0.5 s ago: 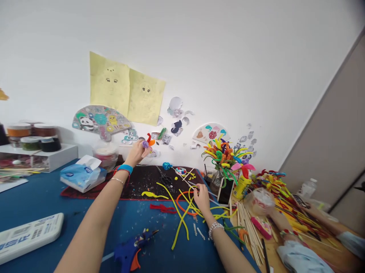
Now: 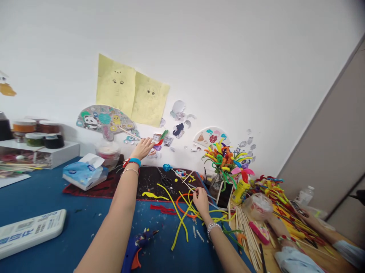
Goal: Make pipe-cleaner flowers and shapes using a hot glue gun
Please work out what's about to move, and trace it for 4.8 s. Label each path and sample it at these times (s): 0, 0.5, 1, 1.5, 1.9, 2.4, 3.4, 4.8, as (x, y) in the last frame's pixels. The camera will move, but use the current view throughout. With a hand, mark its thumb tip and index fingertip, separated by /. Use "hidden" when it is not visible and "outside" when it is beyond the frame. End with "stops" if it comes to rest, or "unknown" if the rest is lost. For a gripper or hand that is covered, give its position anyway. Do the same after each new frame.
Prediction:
multicolored pipe-cleaner flower on a wooden stick: (156, 143) (151, 134) (156, 155) (160, 155) (161, 154) (160, 156) (159, 157) (151, 158)
left hand: (153, 148)/(156, 146) (154, 137)/(158, 135) (158, 159)/(158, 158) (161, 161)/(162, 159) (161, 161)/(165, 157) (153, 163)/(151, 142) (159, 167)/(156, 159) (154, 165)/(147, 159)
right hand: (197, 192)/(196, 192) (194, 193)/(195, 193) (179, 159)/(174, 161) (161, 162)/(165, 165) (165, 160)/(162, 164) (165, 163)/(162, 161) (165, 164)/(164, 165) (165, 171)/(160, 170)

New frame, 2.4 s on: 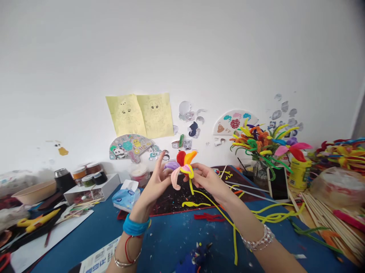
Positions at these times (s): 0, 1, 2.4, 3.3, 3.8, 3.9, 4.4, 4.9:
multicolored pipe-cleaner flower on a wooden stick: (182, 166) (181, 168) (173, 171) (180, 168) (179, 169) (178, 170) (181, 173) (185, 181)
left hand: (178, 175)/(169, 154) (185, 178)/(179, 170) (179, 177)/(171, 173) (183, 176)/(178, 181) (184, 175)/(177, 169) (184, 176)/(177, 170) (186, 181)/(180, 174) (190, 189)/(184, 183)
right hand: (189, 172)/(187, 170) (190, 173)/(189, 174) (192, 182)/(187, 182) (191, 175)/(187, 174) (183, 187)/(176, 190) (187, 186)/(179, 189) (191, 180)/(189, 182) (193, 191)/(193, 189)

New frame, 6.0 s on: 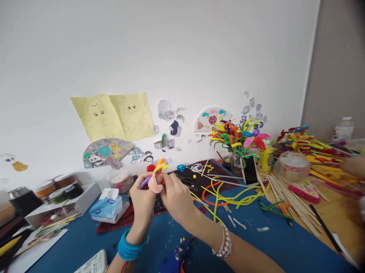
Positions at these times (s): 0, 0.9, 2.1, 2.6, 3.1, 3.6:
multicolored pipe-cleaner flower on a wooden stick: (155, 174) (157, 175) (190, 144) (268, 141) (281, 150) (282, 145)
left hand: (162, 178)/(156, 176) (161, 179)/(156, 178) (168, 175)/(166, 167) (162, 173)/(163, 169) (176, 180)/(175, 176) (175, 181)/(172, 175)
right hand: (162, 184)/(161, 180) (163, 185)/(164, 183) (199, 153)/(195, 151) (273, 145)/(266, 148) (286, 155)/(281, 156) (278, 151)/(272, 149)

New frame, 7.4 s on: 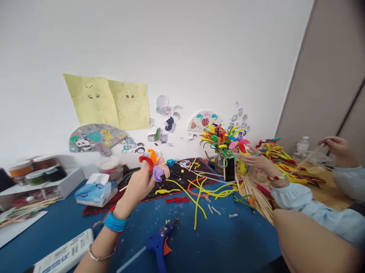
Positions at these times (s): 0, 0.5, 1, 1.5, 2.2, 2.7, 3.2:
multicolored pipe-cleaner flower on a wooden stick: (156, 166) (160, 171) (141, 164) (150, 165) (152, 187) (161, 168) (155, 166)
left hand: (153, 171)/(153, 165) (160, 177)/(158, 177) (141, 172)/(146, 178) (153, 175)/(157, 174) unknown

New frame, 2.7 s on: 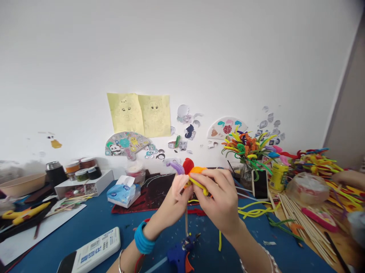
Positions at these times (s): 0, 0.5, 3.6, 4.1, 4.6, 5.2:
multicolored pipe-cleaner flower on a wooden stick: (188, 176) (181, 173) (184, 193) (185, 191) (186, 190) (186, 188)
blue hot glue gun: (181, 253) (181, 253) hidden (221, 245) (219, 241) (218, 240)
left hand: (191, 185)/(195, 185) (188, 180)/(190, 178) (173, 201)/(182, 185) unknown
right hand: (198, 181)/(192, 175) (196, 177)/(185, 171) unknown

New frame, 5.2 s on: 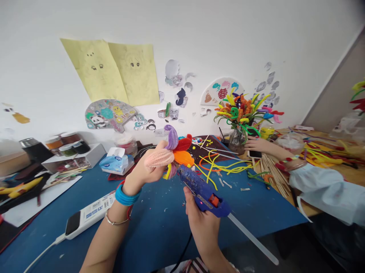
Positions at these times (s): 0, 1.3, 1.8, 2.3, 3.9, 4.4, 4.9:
multicolored pipe-cleaner flower on a wooden stick: (173, 153) (164, 146) (174, 146) (175, 147) (178, 161) (181, 160) (170, 159)
blue hot glue gun: (202, 193) (175, 195) (178, 199) stops
left hand: (166, 158)/(169, 165) (157, 154)/(167, 149) (169, 154)/(175, 158) (172, 153)/(176, 159) unknown
right hand: (187, 189)/(188, 188) (174, 191)/(179, 177) (173, 174)/(182, 163) (187, 165)/(185, 161) (178, 187)/(176, 186) (183, 186)/(181, 185) (183, 189)/(174, 184)

